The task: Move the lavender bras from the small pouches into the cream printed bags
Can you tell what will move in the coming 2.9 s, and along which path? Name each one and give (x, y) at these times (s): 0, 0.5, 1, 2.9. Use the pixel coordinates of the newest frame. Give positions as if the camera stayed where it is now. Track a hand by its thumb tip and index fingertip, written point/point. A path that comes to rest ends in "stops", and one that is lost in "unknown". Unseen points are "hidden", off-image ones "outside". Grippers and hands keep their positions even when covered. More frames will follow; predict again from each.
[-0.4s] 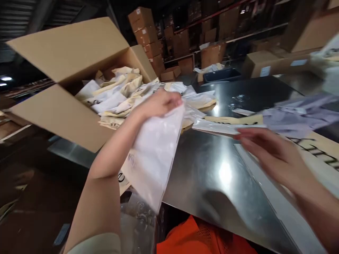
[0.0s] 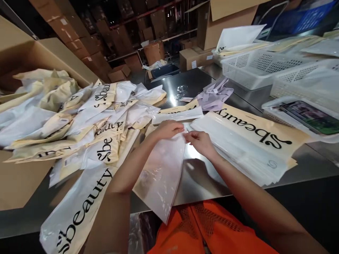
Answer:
cream and clear printed pouch with label: (160, 169) (166, 160) (169, 163) (164, 167)
lavender bra: hidden hidden (176, 147) (201, 136)
left hand: (183, 130)/(178, 135) (190, 137)/(183, 133) (165, 150)/(165, 158) (183, 196)/(186, 191)
right hand: (183, 133)/(186, 142) (184, 169)/(185, 175) (188, 167)/(199, 183) (213, 135)/(214, 136)

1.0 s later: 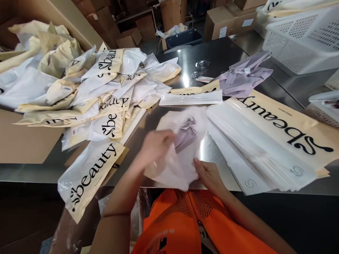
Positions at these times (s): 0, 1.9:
cream and clear printed pouch with label: (174, 150) (167, 151)
lavender bra: (185, 134) (217, 125)
left hand: (172, 136)/(171, 145) (183, 182)/(186, 178)
right hand: (194, 158)/(203, 174) (233, 128)/(234, 129)

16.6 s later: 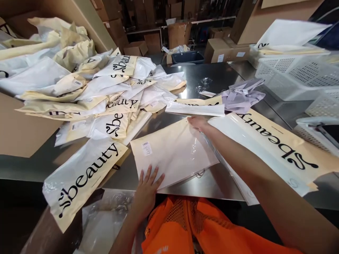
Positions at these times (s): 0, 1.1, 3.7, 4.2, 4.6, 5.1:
cream and clear printed pouch with label: (172, 152) (172, 145) (265, 149) stops
cream and clear printed pouch with label: hidden hidden hidden hidden (122, 88) (166, 129)
left hand: (150, 187)/(165, 174) (158, 189)/(157, 173) unknown

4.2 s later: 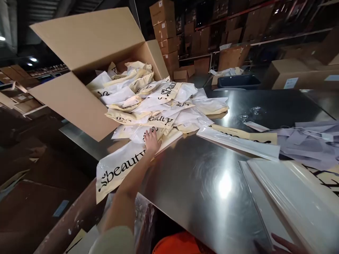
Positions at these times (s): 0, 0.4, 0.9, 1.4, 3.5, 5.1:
cream and clear printed pouch with label: hidden (163, 111) (191, 154) (197, 172) (205, 187) (202, 169)
left hand: (160, 139)/(155, 129) (152, 108)/(154, 109) (188, 113)/(187, 111) (161, 191)/(155, 203) unknown

